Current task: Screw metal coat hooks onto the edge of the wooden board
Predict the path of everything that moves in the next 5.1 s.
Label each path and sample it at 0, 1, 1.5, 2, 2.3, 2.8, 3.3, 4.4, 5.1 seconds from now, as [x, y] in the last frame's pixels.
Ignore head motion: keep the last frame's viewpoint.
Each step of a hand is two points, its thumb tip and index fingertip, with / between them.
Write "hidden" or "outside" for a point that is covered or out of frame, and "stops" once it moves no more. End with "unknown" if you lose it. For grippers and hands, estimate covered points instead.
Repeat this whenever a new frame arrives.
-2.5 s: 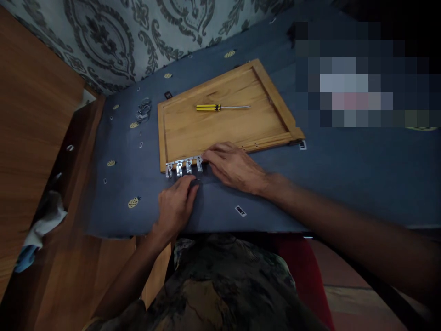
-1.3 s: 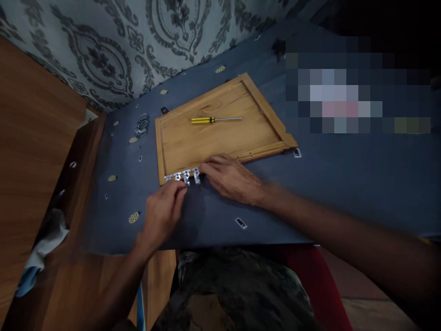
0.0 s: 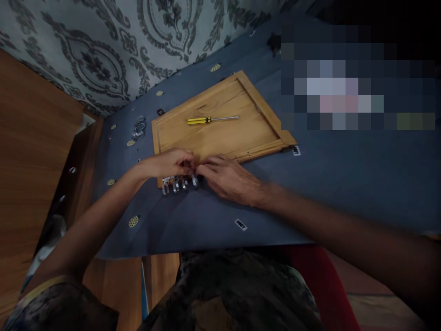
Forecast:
metal coat hook strip: [180, 183] [180, 184] [188, 178] [189, 179] [190, 179] [191, 180] [192, 180] stops
left hand: [192, 173]/[187, 174] [195, 174]/[190, 172] [201, 187]/[193, 171] [203, 184]/[194, 172] [204, 184]/[193, 176] [203, 185]/[194, 176] [204, 184]/[195, 176] stops
right hand: [205, 176]/[196, 176] [205, 176]/[196, 176] [208, 176]/[196, 178] [208, 176]/[196, 178] [207, 175]/[198, 179] [206, 176]/[195, 178] [202, 175]/[188, 171] [217, 150]/[205, 147] [205, 125]/[207, 125]

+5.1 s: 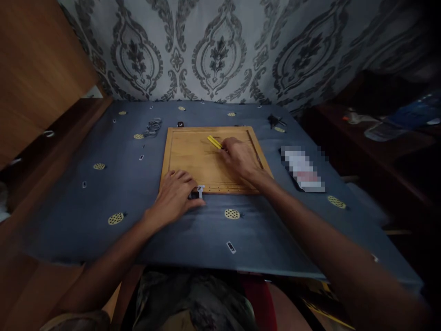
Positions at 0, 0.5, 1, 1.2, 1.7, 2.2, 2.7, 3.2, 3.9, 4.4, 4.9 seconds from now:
yellow-handled screwdriver: [220, 147] [224, 165] [219, 167] [217, 169] [210, 172] [211, 173] [210, 170] [208, 168] [210, 168] [221, 165] [219, 167]
right hand: [219, 150]/[219, 150] [218, 163]/[228, 160] [212, 167]/[223, 163] [211, 168]/[221, 164] [204, 174]/[212, 169] [199, 173]/[210, 170] [198, 169]/[207, 168] [200, 166]/[199, 165] [201, 167]/[204, 164] [212, 158]/[220, 160] [211, 162]/[219, 163]

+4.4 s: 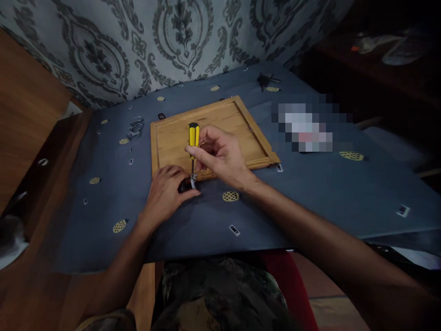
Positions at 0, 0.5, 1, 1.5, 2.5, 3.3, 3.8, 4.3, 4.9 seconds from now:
yellow-handled screwdriver: [193, 153] [194, 155] [217, 145] [220, 151] stops
right hand: [180, 148]/[197, 147] [182, 152]/[198, 150] [207, 144]/[207, 142] [196, 174]/[189, 175] [195, 179]/[191, 182] stops

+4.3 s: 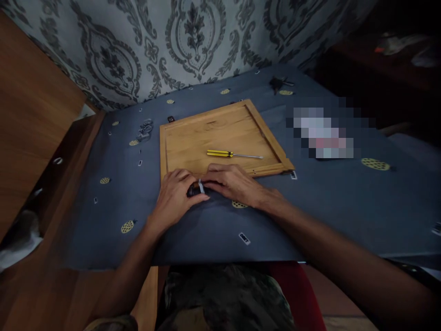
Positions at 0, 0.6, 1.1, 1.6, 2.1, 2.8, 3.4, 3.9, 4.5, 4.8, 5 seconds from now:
yellow-handled screwdriver: [230, 154] [230, 154] [230, 154] [230, 154] [230, 154] [221, 154] [230, 155] [230, 155] [229, 142] [225, 152] [219, 158]
right hand: [204, 184]/[197, 184] [203, 184]/[197, 186] [204, 185]/[195, 186] [202, 183]/[195, 184] [205, 180]/[198, 178] [219, 158]/[214, 159] unknown

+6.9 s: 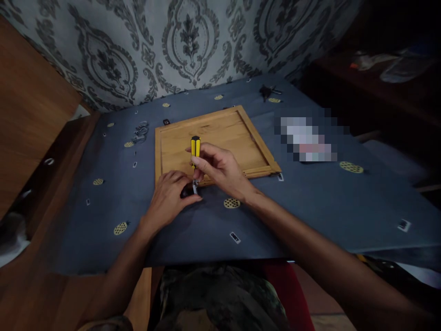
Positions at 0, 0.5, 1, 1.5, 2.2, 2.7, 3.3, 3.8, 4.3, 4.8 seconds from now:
yellow-handled screwdriver: [196, 163] [190, 164] [192, 165] [210, 148] [206, 157] [202, 162] [197, 166] [185, 167] [190, 169] [206, 156]
right hand: [186, 159]/[193, 162] [178, 164]/[190, 160] [179, 166]/[193, 161] [205, 141]/[204, 143] [200, 151]/[201, 152] [195, 158]/[196, 154] [183, 162]/[199, 161] [172, 165]/[186, 164] [181, 166]/[189, 163] [192, 150]/[211, 153]

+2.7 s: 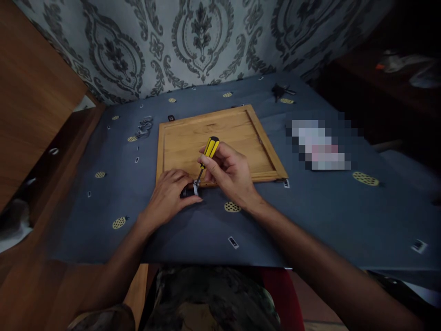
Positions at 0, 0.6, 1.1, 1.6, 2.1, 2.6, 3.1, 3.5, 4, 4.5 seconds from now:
yellow-handled screwdriver: [205, 164] [199, 167] [187, 167] [193, 169] [208, 157] [202, 166] [196, 168] [190, 168] stops
right hand: [197, 158]/[199, 154] [185, 162]/[201, 162] [173, 165]/[188, 164] [182, 166]/[191, 163] [194, 151]/[214, 155] [188, 158]/[206, 161] [185, 164]/[196, 163] [177, 166]/[189, 164] [179, 167]/[185, 164] [179, 169]/[185, 166]

